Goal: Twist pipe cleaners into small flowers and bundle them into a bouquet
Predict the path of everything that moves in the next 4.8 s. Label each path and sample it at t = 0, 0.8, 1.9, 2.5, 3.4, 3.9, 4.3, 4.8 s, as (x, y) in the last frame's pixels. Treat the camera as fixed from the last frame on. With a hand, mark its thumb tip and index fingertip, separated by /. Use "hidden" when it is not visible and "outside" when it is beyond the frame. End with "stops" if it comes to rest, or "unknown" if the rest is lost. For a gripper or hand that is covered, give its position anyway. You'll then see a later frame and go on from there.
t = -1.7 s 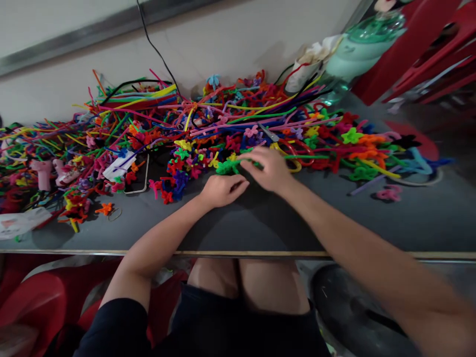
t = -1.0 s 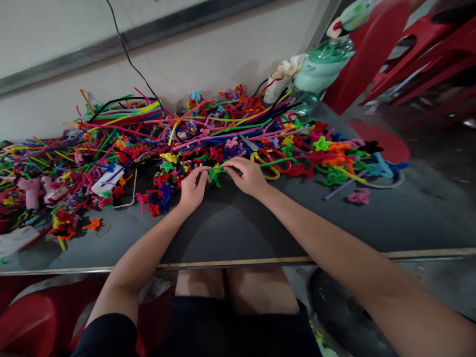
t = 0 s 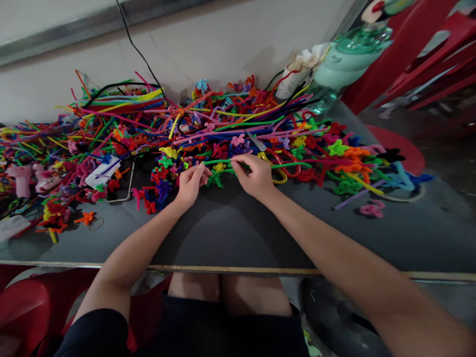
left hand: (204, 162)/(211, 175) (203, 167)/(213, 177) (211, 167)/(212, 175) (222, 181)/(220, 177) (213, 175)/(218, 172) (211, 174)/(213, 172) (219, 180)/(222, 175) (216, 178)/(221, 174)
right hand: (233, 161)/(229, 163) (233, 158)/(229, 160) (233, 159)/(229, 161) (231, 166)/(227, 166) (223, 178)/(217, 177) (224, 174)/(218, 171) (221, 175)/(220, 172) (221, 179)/(219, 181)

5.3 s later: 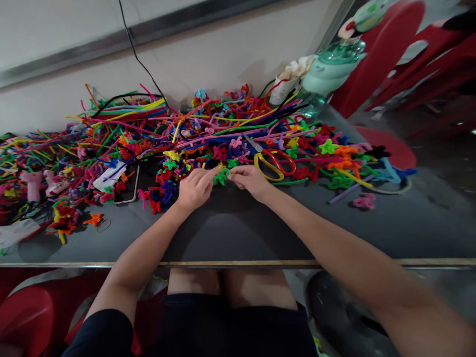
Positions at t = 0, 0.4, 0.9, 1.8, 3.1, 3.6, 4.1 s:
green pipe cleaner flower: (222, 177) (224, 186) (224, 181) (225, 183) (221, 180) stops
left hand: (210, 179)/(221, 169) (215, 188)/(225, 187) (218, 177)/(218, 184) (221, 180)/(215, 191) (220, 174)/(217, 182) stops
right hand: (224, 177)/(227, 179) (225, 192)/(227, 195) (226, 184)/(226, 186) (225, 187)/(229, 190) (219, 181)/(220, 186) (219, 183)/(224, 189) (219, 181)/(220, 186)

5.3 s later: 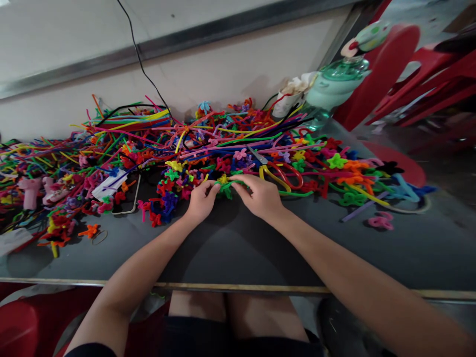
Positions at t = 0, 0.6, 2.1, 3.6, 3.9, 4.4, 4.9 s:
left hand: (219, 184)/(220, 190) (225, 190)/(225, 194) (221, 200)/(230, 197) (221, 187)/(222, 187) (225, 196)/(226, 193) (223, 185)/(221, 195) (222, 185)/(222, 188)
right hand: (235, 184)/(230, 179) (228, 186)/(225, 188) (226, 206)/(233, 208) (236, 190)/(232, 188) (233, 191)/(229, 188) (227, 192)/(226, 193) (236, 182)/(237, 185)

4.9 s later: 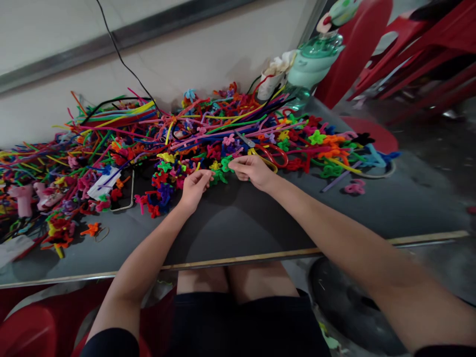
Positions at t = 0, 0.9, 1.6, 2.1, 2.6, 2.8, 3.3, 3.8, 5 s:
right hand: (226, 167)/(228, 170) (219, 174)/(219, 175) (218, 178)/(216, 178) (219, 179)/(217, 179) (219, 178)/(216, 179) (219, 177)/(216, 178) (219, 177)/(217, 179) (219, 178)/(218, 181) (230, 162)/(226, 163)

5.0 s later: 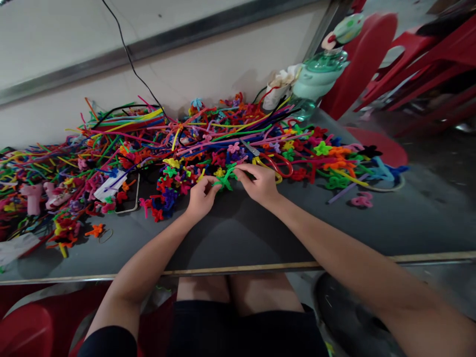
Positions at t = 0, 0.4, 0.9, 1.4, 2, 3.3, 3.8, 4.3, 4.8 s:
left hand: (221, 184)/(218, 185) (233, 194)/(227, 194) (227, 190)/(223, 189) (223, 184)/(221, 181) (220, 178)/(218, 178) (216, 180)/(220, 177) (219, 184)/(217, 187) (221, 182)/(220, 183) (221, 181)/(218, 189)
right hand: (235, 170)/(231, 170) (230, 173)/(231, 166) (234, 173)/(229, 172) (228, 179)/(224, 181) (227, 181)/(218, 177) (223, 184)/(229, 192) (221, 186)/(218, 185) (223, 182)/(221, 184) (223, 182)/(221, 184)

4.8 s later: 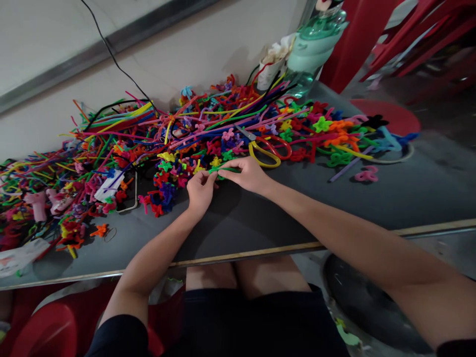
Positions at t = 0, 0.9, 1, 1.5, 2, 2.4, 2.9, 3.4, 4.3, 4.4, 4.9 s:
left hand: (216, 171)/(214, 179) (209, 179)/(216, 174) (208, 178)/(216, 173) (207, 179)/(216, 173) (207, 178)/(218, 170) (208, 177)/(217, 171) (214, 181)/(211, 187) (218, 171)/(215, 181) (217, 169)/(217, 174) (218, 170)/(217, 179) (223, 175)/(217, 183)
right hand: (218, 172)/(217, 174) (217, 177)/(221, 181) (218, 178)/(220, 181) (216, 179)/(215, 180) (218, 179)/(221, 182) (218, 178)/(221, 181) (218, 183)/(223, 185) (221, 178)/(223, 180) (221, 177)/(230, 179) stops

